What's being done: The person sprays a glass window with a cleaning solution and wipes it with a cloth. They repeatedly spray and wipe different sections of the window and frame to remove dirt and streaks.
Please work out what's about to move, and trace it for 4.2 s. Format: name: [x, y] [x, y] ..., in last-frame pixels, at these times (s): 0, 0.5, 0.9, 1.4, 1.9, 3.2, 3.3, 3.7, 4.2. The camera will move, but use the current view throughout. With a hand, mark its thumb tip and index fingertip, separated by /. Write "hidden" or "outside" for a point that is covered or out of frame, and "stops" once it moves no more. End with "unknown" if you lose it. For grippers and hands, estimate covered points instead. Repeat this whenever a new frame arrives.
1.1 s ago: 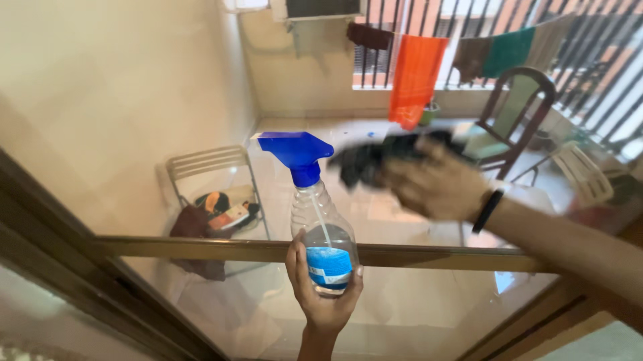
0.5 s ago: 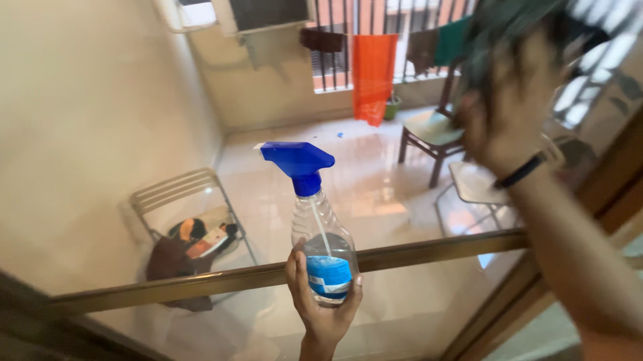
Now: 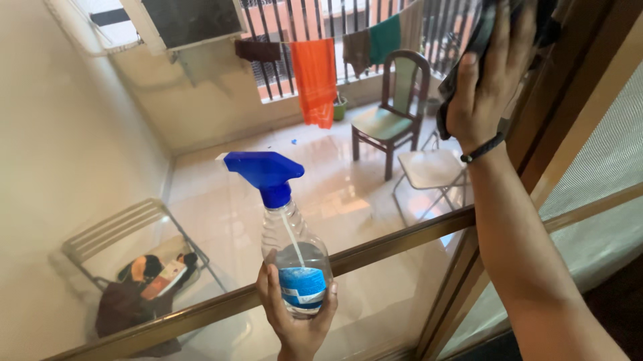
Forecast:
clear spray bottle with blue trigger head: [288, 239] [282, 251] [263, 278] [291, 265] [306, 269] [247, 344] [242, 347] outside outside
dark grey checked cloth: [497, 45] [505, 49] [286, 138] [499, 101] [384, 181] [338, 151] [337, 152] [336, 155] [332, 158]
left hand: [332, 285]/[271, 266] [325, 314]/[259, 276] [315, 339]/[251, 287] [325, 347]/[267, 287] [298, 350]/[309, 259] outside/[250, 294] outside/[246, 301] outside/[235, 318] [235, 357]/[216, 322]
right hand: [466, 64]/[494, 16] [483, 40]/[523, 3] [293, 179]/[276, 153] [467, 132]/[491, 99] [371, 213]/[377, 197] [316, 188]/[316, 157] [318, 186]/[316, 159] [320, 192]/[317, 164] [314, 194]/[313, 163]

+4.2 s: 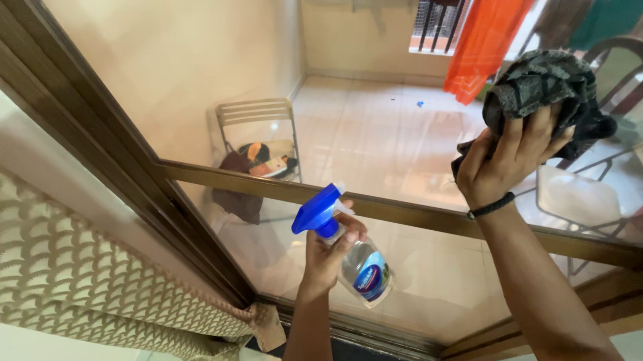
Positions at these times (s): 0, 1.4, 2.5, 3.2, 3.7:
clear spray bottle with blue trigger head: [348, 249] [277, 237] [279, 242] [321, 261] [280, 269]
dark grey checked cloth: [541, 102] [542, 103] outside [620, 125] [365, 112]
left hand: [354, 234]/[345, 202] [262, 211]/[266, 194] [274, 222]/[270, 199] [327, 242]/[325, 216] [279, 248]/[278, 223]
right hand: [489, 135]/[514, 100] [485, 128]/[522, 98] outside [559, 145]/[607, 127] [342, 144]/[348, 122]

